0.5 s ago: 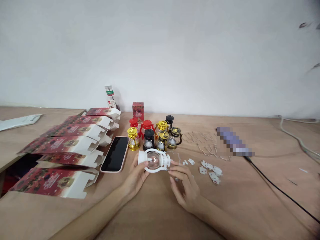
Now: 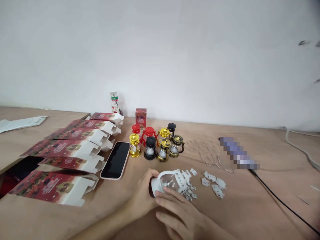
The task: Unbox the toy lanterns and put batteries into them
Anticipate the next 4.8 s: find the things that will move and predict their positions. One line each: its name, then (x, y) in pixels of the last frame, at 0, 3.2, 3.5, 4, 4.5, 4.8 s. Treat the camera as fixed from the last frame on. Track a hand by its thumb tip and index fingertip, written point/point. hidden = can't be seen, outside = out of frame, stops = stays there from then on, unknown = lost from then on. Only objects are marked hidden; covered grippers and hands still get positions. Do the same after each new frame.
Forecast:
white toy lantern: (170, 183) (157, 173) stops
red and white cardboard lantern box: (55, 187) (116, 165) (157, 123) (157, 127) (163, 127) (163, 130)
left hand: (162, 197)/(158, 183) (104, 216)/(106, 172) (153, 144)/(152, 117) (143, 141)/(157, 114) (149, 133)/(166, 106) (145, 137)/(174, 125)
right hand: (170, 220)/(157, 218) (167, 193)/(163, 167) (184, 120)/(183, 104) (192, 131)/(185, 130) (188, 127)/(184, 124) (184, 136)/(181, 117)

